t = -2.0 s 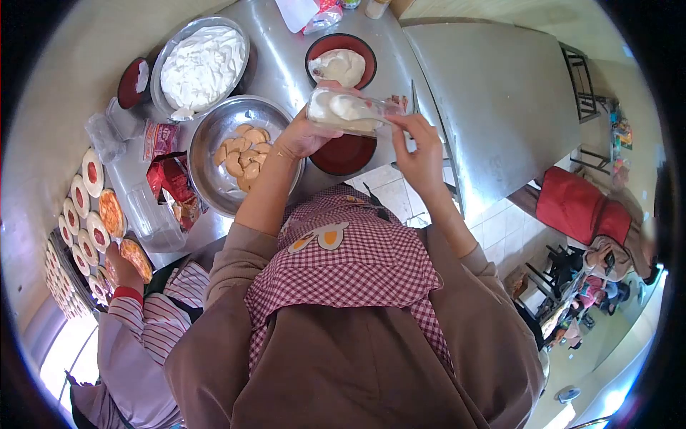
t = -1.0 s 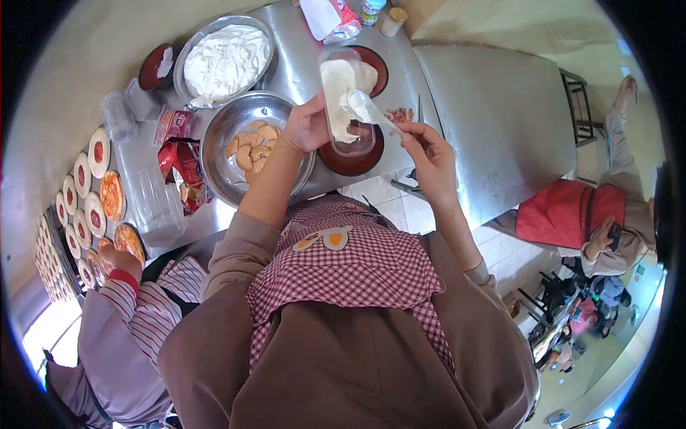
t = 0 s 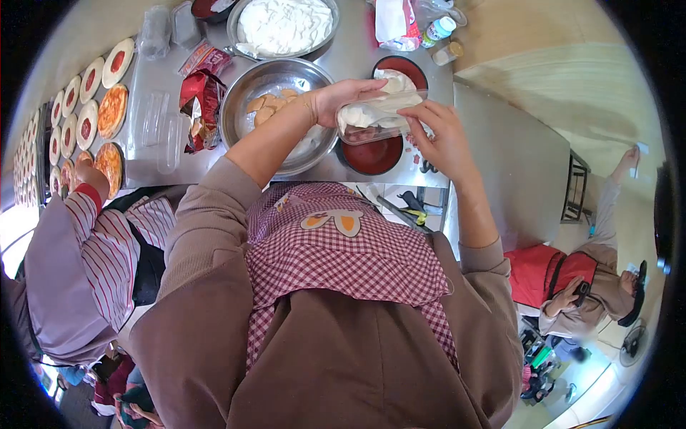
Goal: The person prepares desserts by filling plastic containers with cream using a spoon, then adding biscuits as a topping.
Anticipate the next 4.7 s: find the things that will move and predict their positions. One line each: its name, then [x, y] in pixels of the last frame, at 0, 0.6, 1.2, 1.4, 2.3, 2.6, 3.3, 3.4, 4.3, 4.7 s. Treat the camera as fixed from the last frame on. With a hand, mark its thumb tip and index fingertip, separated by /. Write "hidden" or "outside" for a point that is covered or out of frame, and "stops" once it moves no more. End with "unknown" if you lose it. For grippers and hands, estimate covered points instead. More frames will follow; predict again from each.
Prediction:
clear rectangular plastic container: [378, 116] [376, 125] [373, 125] [369, 122] [358, 116] [348, 99] [346, 59] stops
clear rectangular plastic container: [148, 129] [148, 129] [148, 129] [148, 129] [148, 129] [148, 129] [148, 129] [148, 129] [153, 128] [138, 87]
metal spoon: [384, 116] [377, 120] [386, 122] [382, 123] [406, 116] [416, 100] [437, 100] [432, 97] [412, 96] [410, 91]
left hand: [382, 78]/[398, 101] [387, 86]/[398, 113] [385, 83]/[396, 114] [379, 81]/[389, 113] [357, 78]/[370, 107] [350, 80]/[367, 101] [343, 47]/[343, 56] [353, 59]/[349, 62] [150, 115]/[147, 118] [123, 86]/[128, 85]
right hand: [414, 122]/[405, 114] [411, 124]/[402, 115] [416, 127]/[407, 119] [413, 128]/[406, 120] [432, 127]/[427, 118] [434, 120]/[430, 111] [442, 123]/[442, 114] [438, 122]/[438, 114] [421, 113]/[423, 107] [423, 104]/[423, 97]

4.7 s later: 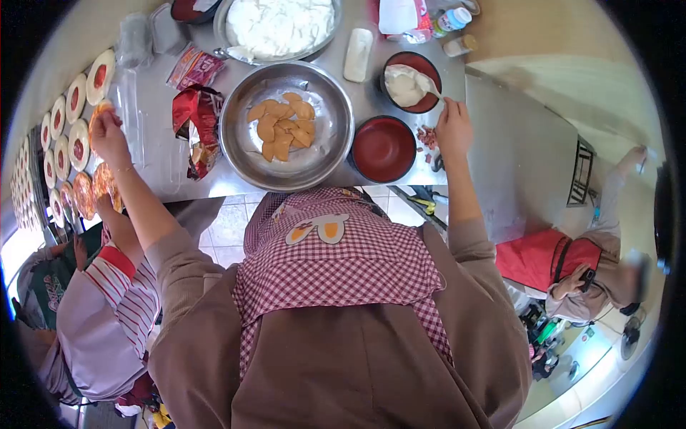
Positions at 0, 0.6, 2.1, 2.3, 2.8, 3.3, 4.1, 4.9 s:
clear rectangular plastic container: [126, 113] [383, 117] [384, 170] [388, 181] [412, 218] [384, 107] [436, 103] [434, 106]
metal spoon: [433, 92] [426, 88] [433, 101] [436, 99] [441, 99] [446, 100] [467, 115] [466, 122]
left hand: [109, 111]/[114, 109] [377, 92]/[386, 106] [384, 170]/[402, 153] [389, 186]/[406, 172] [408, 227]/[418, 212] [387, 121]/[379, 90] [437, 120]/[438, 80] [432, 128]/[436, 83]
right hand: [447, 107]/[447, 99] [438, 101]/[436, 91] [441, 112]/[439, 105] [444, 115]/[443, 108] [451, 118]/[450, 111] [456, 120]/[455, 113] [488, 144]/[490, 133] [483, 154]/[485, 141]

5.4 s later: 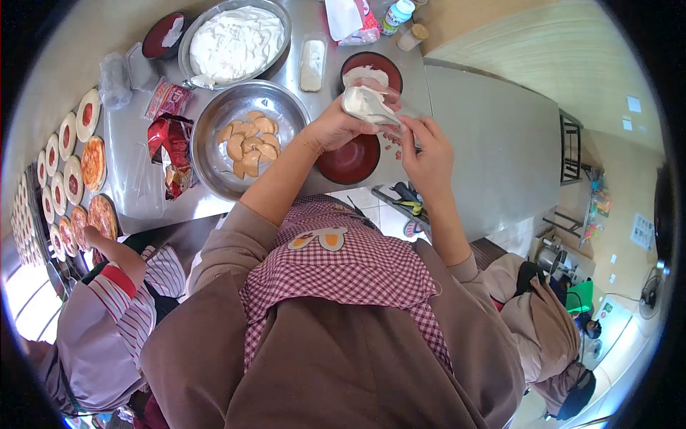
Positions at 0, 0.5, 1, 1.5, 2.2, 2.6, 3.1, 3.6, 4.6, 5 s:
clear rectangular plastic container: [381, 110] [365, 110] [367, 109] [366, 109] [365, 102] [368, 105] [361, 104] [352, 101] [361, 124] [359, 126]
metal spoon: [386, 115] [386, 118] [376, 111] [384, 115] [392, 112] [387, 108] [403, 119] [412, 112] [366, 126] [370, 124]
left hand: [376, 131]/[382, 87] [363, 125]/[364, 80] [364, 130]/[368, 85] [359, 127]/[367, 83] [363, 121]/[364, 76] [365, 122]/[369, 79] [355, 121]/[360, 80] [344, 94]/[363, 70] [360, 72]/[390, 104] [355, 73]/[386, 109]
right hand: [408, 130]/[405, 120] [416, 133]/[412, 123] [404, 125]/[400, 116] [410, 127]/[404, 119] [414, 127]/[412, 120] [414, 123]/[412, 116] [428, 133]/[424, 128] [434, 131]/[429, 123] [401, 125]/[395, 119] [405, 124]/[398, 117]

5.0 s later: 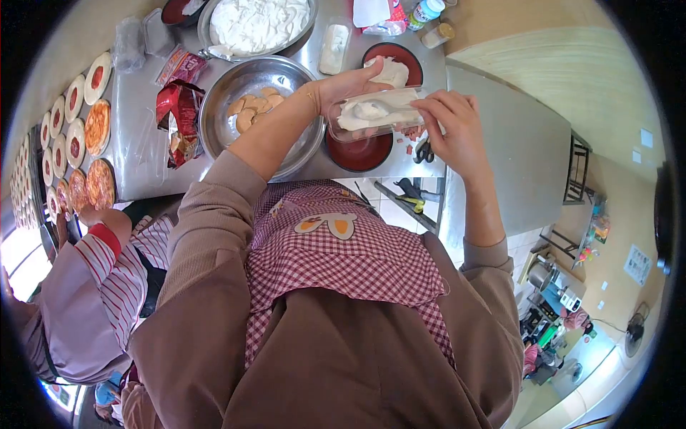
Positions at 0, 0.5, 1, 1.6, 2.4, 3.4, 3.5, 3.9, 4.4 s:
clear rectangular plastic container: [375, 114] [372, 116] [366, 122] [365, 115] [350, 41] [433, 78] [429, 72] [430, 84] [430, 84]
clear rectangular plastic container: [137, 142] [137, 142] [137, 142] [137, 142] [137, 142] [137, 142] [137, 142] [137, 142] [152, 149]
metal spoon: [391, 109] [383, 109] [371, 119] [383, 110] [469, 73] [494, 77] [489, 77] [450, 76] [427, 86]
left hand: [380, 59]/[406, 99] [380, 60]/[405, 103] [375, 66]/[399, 112] [368, 57]/[395, 96] [338, 15]/[367, 24] [439, 82]/[429, 85] [443, 86]/[429, 88] [415, 133]/[415, 131] [135, 129]/[129, 124]
right hand: [426, 115]/[420, 106] [417, 117]/[410, 107] [405, 121]/[397, 114] [422, 116]/[415, 108] [475, 100]/[473, 92] [500, 106]/[499, 98] [495, 106]/[496, 97] [461, 99]/[460, 92] [443, 99]/[442, 94]

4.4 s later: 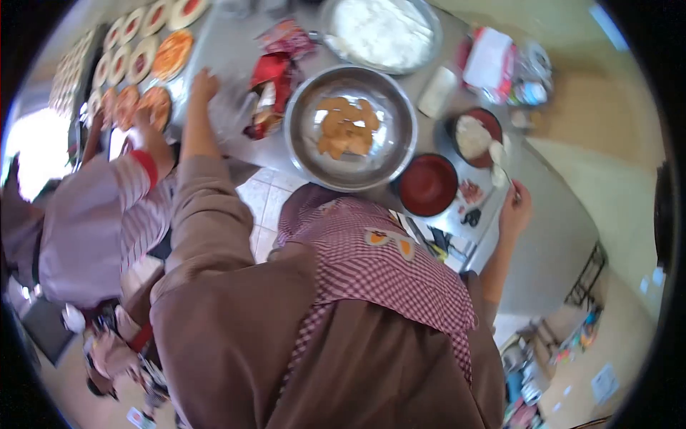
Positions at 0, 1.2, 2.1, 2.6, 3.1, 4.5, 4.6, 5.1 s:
clear rectangular plastic container: [223, 102] [453, 121] [449, 118] [454, 107] [488, 138] [498, 148] stops
metal spoon: [505, 168] [487, 154] [473, 150] [497, 159] [528, 172] [520, 170] [510, 172] [500, 164]
left hand: [215, 75]/[209, 67] [452, 122]/[459, 132] [449, 119]/[454, 130] [448, 116]/[454, 102] [478, 131]/[478, 114] [481, 149]/[503, 121] [481, 151]/[503, 122] [481, 163]/[512, 141]
right hand: [512, 186]/[514, 181] [494, 175]/[493, 163] [480, 163]/[478, 157] [500, 179]/[500, 172] [528, 203]/[531, 193] [516, 205]/[524, 192] [516, 203]/[521, 192] [506, 188]/[509, 179]

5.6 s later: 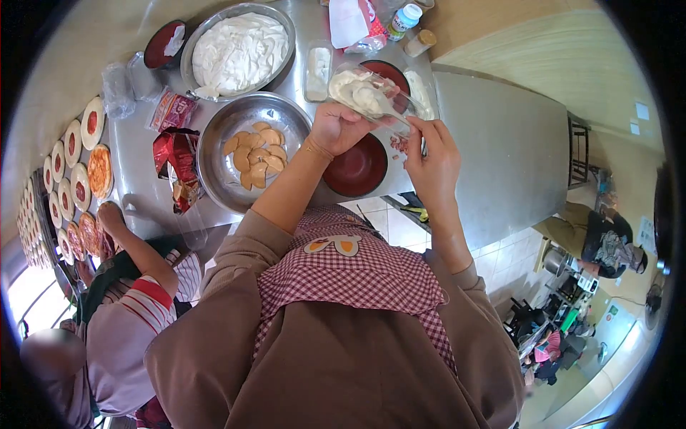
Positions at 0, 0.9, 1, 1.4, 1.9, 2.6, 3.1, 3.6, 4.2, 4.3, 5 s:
clear rectangular plastic container: [370, 99] [361, 106] [362, 107] [358, 106] [361, 102] [286, 110] [265, 112] [284, 103] [316, 100] [321, 99] [334, 97]
metal spoon: [388, 110] [379, 118] [381, 116] [392, 129] [383, 115] [344, 108] [319, 96] [327, 94] [355, 98] [356, 96] [362, 93]
left hand: [353, 115]/[378, 75] [343, 132]/[369, 80] [344, 133]/[369, 83] [336, 129]/[363, 78] [341, 126]/[362, 79] [272, 128]/[281, 83] [244, 123]/[253, 87] [258, 100]/[282, 72] [285, 88]/[327, 85] [292, 88]/[328, 83] [304, 101]/[336, 78]
right hand: [413, 133]/[411, 120] [407, 138]/[404, 126] [407, 137]/[404, 124] [419, 147]/[417, 137] [406, 134]/[405, 126] [369, 121]/[365, 111] [346, 110]/[342, 101] [358, 115]/[353, 108] [384, 120]/[379, 110] [385, 120]/[380, 109] [391, 118]/[386, 108]

